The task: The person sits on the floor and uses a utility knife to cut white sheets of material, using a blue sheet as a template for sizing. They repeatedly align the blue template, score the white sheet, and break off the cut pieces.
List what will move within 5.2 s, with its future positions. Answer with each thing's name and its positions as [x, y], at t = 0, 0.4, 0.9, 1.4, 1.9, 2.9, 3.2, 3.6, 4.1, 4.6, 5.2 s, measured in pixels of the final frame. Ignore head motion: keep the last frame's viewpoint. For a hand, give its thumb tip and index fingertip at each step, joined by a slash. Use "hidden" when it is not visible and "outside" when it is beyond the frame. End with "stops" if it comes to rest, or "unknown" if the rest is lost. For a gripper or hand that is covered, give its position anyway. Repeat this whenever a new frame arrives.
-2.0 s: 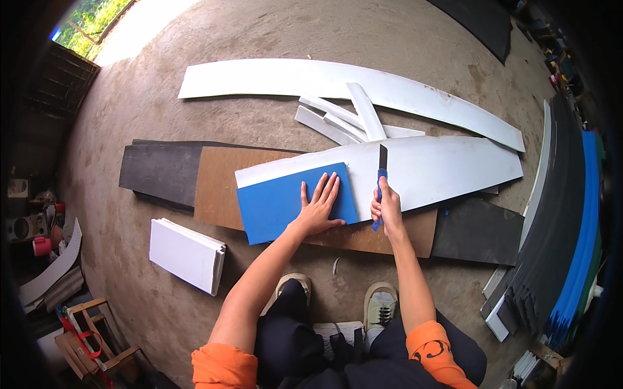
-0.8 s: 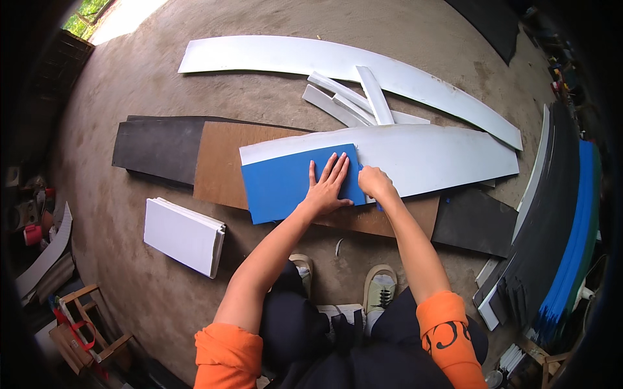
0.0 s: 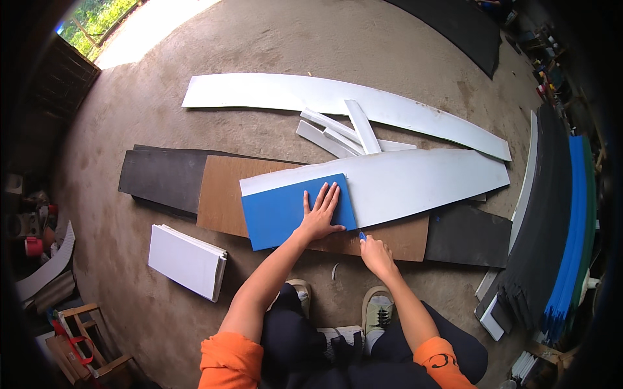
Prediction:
blue rectangular template sheet: [298, 211] [298, 211] [299, 211] [300, 211] [300, 211] [300, 197] [300, 193] stops
blue utility knife: [363, 238] [353, 187] [355, 201] [358, 238] [369, 188] [368, 186] [368, 187] [367, 186] [346, 166] [355, 177] [345, 169]
right hand: [363, 238]/[369, 240] [348, 185]/[354, 190] [351, 201]/[353, 201] [360, 241]/[363, 243] [368, 190]/[372, 195] [366, 190]/[371, 195] [367, 190]/[370, 195] [366, 189]/[371, 195] [346, 170]/[352, 174] [351, 166]/[353, 175] [342, 170]/[347, 174]

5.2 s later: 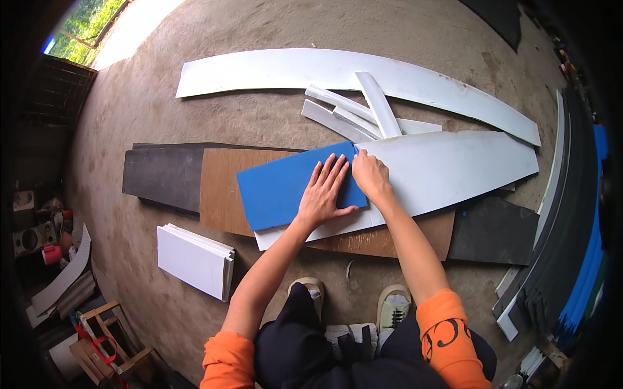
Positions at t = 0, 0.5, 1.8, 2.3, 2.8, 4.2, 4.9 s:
blue rectangular template sheet: [302, 187] [301, 190] [300, 188] [297, 188] [293, 189] [191, 178] [191, 178]
blue utility knife: [359, 156] [375, 219] [360, 156] [374, 221] [398, 198] [444, 211] [401, 239]
long white foam sheet: [402, 178] [402, 178] [402, 178] [402, 178] [402, 178] [422, 204] [431, 226]
right hand: [356, 157]/[362, 161] [374, 222]/[379, 225] [358, 159]/[362, 161] [375, 228]/[380, 227] [393, 191]/[397, 197] [433, 208]/[441, 194] [396, 255]/[404, 245]

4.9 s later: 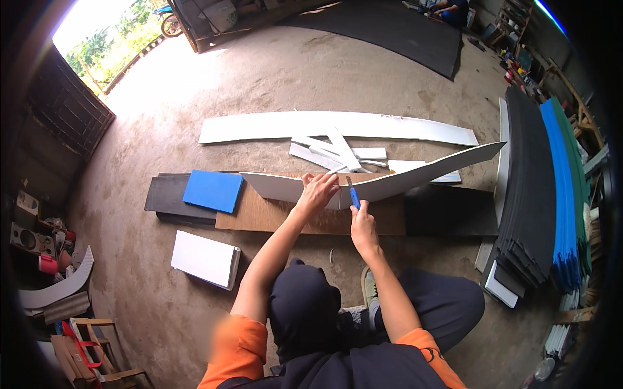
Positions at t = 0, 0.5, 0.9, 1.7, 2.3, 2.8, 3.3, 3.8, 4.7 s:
blue utility knife: [354, 197] [348, 199] [346, 200] [345, 199] [347, 204] [342, 205] [347, 228] [393, 184] [349, 167]
long white foam sheet: [372, 187] [368, 188] [369, 190] [369, 192] [371, 191] [372, 195] [377, 195] [409, 172] [409, 172]
left hand: [339, 188]/[335, 183] [340, 184]/[337, 180] [336, 189]/[338, 183] [335, 188]/[336, 184] [332, 187]/[334, 182] [333, 195]/[334, 185] [344, 188]/[341, 183] [322, 159]/[317, 152] [236, 196]/[222, 197]
right hand: [353, 207]/[359, 205] [344, 208]/[351, 209] [342, 207]/[350, 208] [341, 207]/[350, 208] [343, 208]/[351, 213] [340, 216]/[344, 217] [343, 229]/[349, 231] [386, 192]/[393, 195] [341, 169]/[346, 164]

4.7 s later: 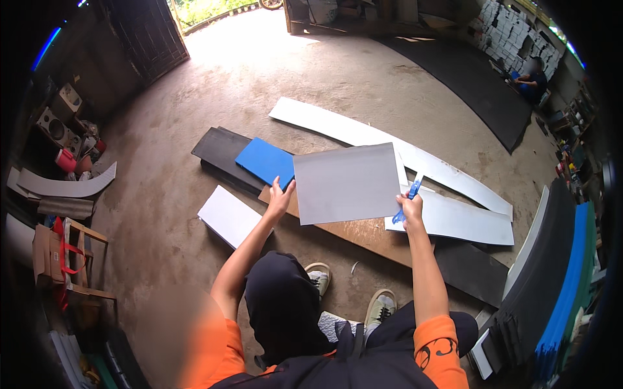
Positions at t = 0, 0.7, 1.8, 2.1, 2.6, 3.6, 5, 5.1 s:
blue rectangular template sheet: [267, 161] [267, 161] [317, 213] [316, 224] [332, 216] [334, 207] stops
blue utility knife: [409, 197] [362, 194] [357, 190] [366, 201] [409, 209] [400, 212] stops
white rectangular foam piece: [348, 184] [333, 207] [334, 200] [334, 200] [334, 200] [334, 203] stops
left hand: [300, 181]/[282, 175] [283, 211]/[273, 202] [269, 208]/[271, 205] [281, 216]/[276, 209] [297, 206]/[292, 200] [296, 218]/[294, 204] [293, 237]/[296, 214] [293, 237]/[296, 214]
right hand: [400, 197]/[406, 195] [355, 203]/[361, 191] [357, 205]/[362, 197] [373, 208]/[376, 198] [408, 215]/[414, 206] [373, 215]/[380, 208] [375, 220]/[378, 212] [375, 220]/[378, 212]

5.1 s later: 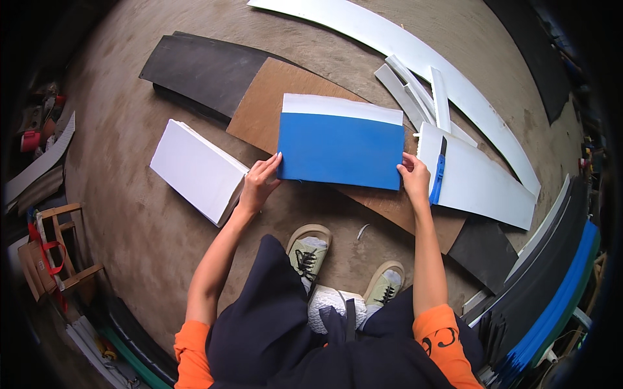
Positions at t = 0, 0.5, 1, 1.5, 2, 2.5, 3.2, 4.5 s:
blue rectangular template sheet: [341, 151] [341, 152] [339, 147] [340, 131] [362, 110] [339, 135] stops
blue utility knife: [439, 173] [439, 173] [439, 173] [439, 173] [439, 173] [434, 172] [392, 151] [387, 149]
white rectangular foam piece: [342, 141] [342, 142] [341, 138] [344, 122] [377, 106] [350, 135] stops
left hand: [278, 183]/[282, 153] [278, 183]/[283, 154] [292, 165]/[286, 160] [273, 137]/[278, 137] [332, 121]/[312, 110] [310, 131]/[308, 127] [302, 157]/[296, 142] [316, 129]/[304, 111]
right hand: [399, 166]/[404, 155] [397, 166]/[402, 157] [396, 161]/[401, 152] [406, 162]/[405, 163] [401, 182]/[395, 180] [430, 181]/[446, 180] [373, 157]/[383, 158] [370, 164]/[381, 156]

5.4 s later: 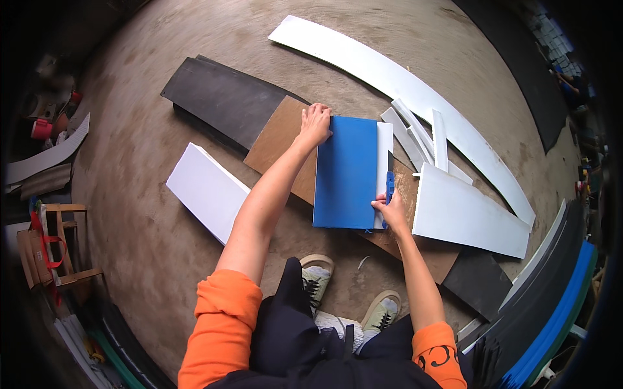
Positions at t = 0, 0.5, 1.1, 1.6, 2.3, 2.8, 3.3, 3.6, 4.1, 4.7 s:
blue utility knife: [389, 187] [398, 185] [400, 201] [383, 148] [372, 233] [391, 172] [382, 153] [376, 212] [377, 231] [381, 144]
left hand: [329, 127]/[330, 108] [340, 163]/[349, 137] [349, 207]/[347, 149] [357, 201]/[354, 152] [356, 198]/[353, 149] [353, 206]/[356, 150] stops
right hand: [372, 202]/[382, 194] [388, 194]/[392, 189] [397, 202]/[392, 205] [380, 135]/[386, 139] [369, 234]/[374, 236] [389, 178]/[394, 182] [378, 144]/[375, 149] [376, 201]/[374, 206] [378, 233]/[383, 240] [378, 132]/[381, 137]

